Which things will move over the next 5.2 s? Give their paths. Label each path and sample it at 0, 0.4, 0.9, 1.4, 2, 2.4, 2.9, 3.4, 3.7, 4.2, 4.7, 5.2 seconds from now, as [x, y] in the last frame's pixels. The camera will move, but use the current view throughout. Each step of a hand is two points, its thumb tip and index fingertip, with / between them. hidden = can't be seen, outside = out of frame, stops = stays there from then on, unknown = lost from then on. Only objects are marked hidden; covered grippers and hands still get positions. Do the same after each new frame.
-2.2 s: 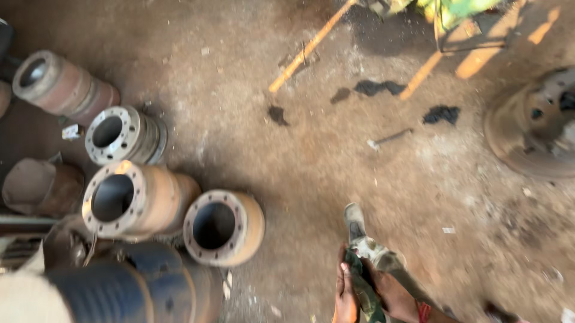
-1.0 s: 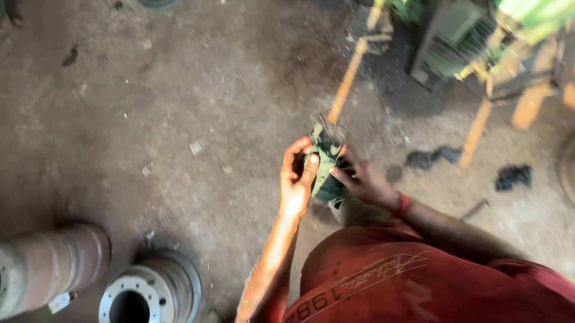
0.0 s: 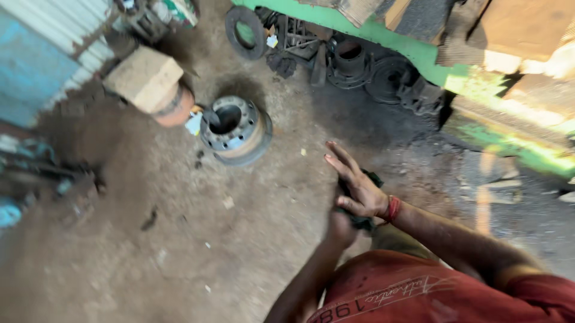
dark green rag: [359, 199] [261, 120] [220, 85] [199, 32] outside outside outside outside outside outside outside outside
left hand: [343, 192]/[343, 171] [260, 124]/[265, 117] [214, 89]/[222, 87] [193, 34]/[206, 33] outside outside outside outside outside outside outside outside
right hand: [339, 202]/[331, 158] [247, 110]/[237, 95] [214, 75]/[212, 74] [188, 24]/[194, 25] outside outside outside outside outside outside outside outside

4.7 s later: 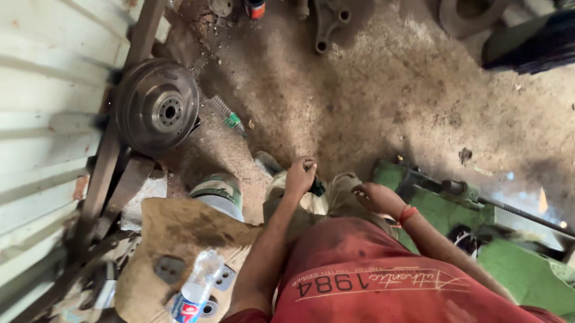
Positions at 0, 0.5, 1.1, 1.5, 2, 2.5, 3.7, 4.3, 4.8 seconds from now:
dark green rag: [315, 184] [276, 162] [255, 147] [260, 129] [314, 26] outside [422, 189] [426, 282] outside
clear plastic bottle with green label: [228, 116] [228, 116] [233, 125] [286, 93] [400, 36] outside [417, 238] [420, 316] outside
green bottle cap: hidden hidden hidden hidden [345, 45] [358, 8] [445, 204] [439, 293] outside
left hand: [315, 163]/[312, 159] [271, 148]/[266, 154] [246, 138]/[243, 142] [268, 130]/[259, 130] [349, 51]/[346, 36] [358, 8]/[354, 3] [439, 207]/[451, 206] [441, 296]/[435, 296] outside
right hand: [358, 200]/[354, 194] [312, 142]/[309, 145] [308, 167]/[307, 171] [301, 124]/[295, 105] [363, 75]/[364, 29] [360, 41]/[378, 17] [400, 204]/[429, 222] [409, 287]/outside outside

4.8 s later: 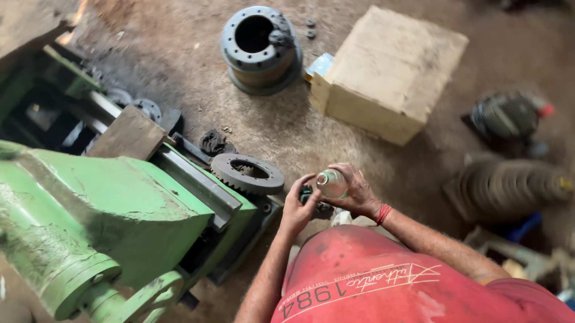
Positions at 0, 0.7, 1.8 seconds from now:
dark green rag: [320, 208] hidden outside
clear plastic bottle with green label: [333, 183] [219, 49] outside
left hand: [317, 193]/[313, 181] [221, 46]/[210, 42] outside
right hand: [326, 200]/[331, 166] [272, 79]/[265, 53] outside

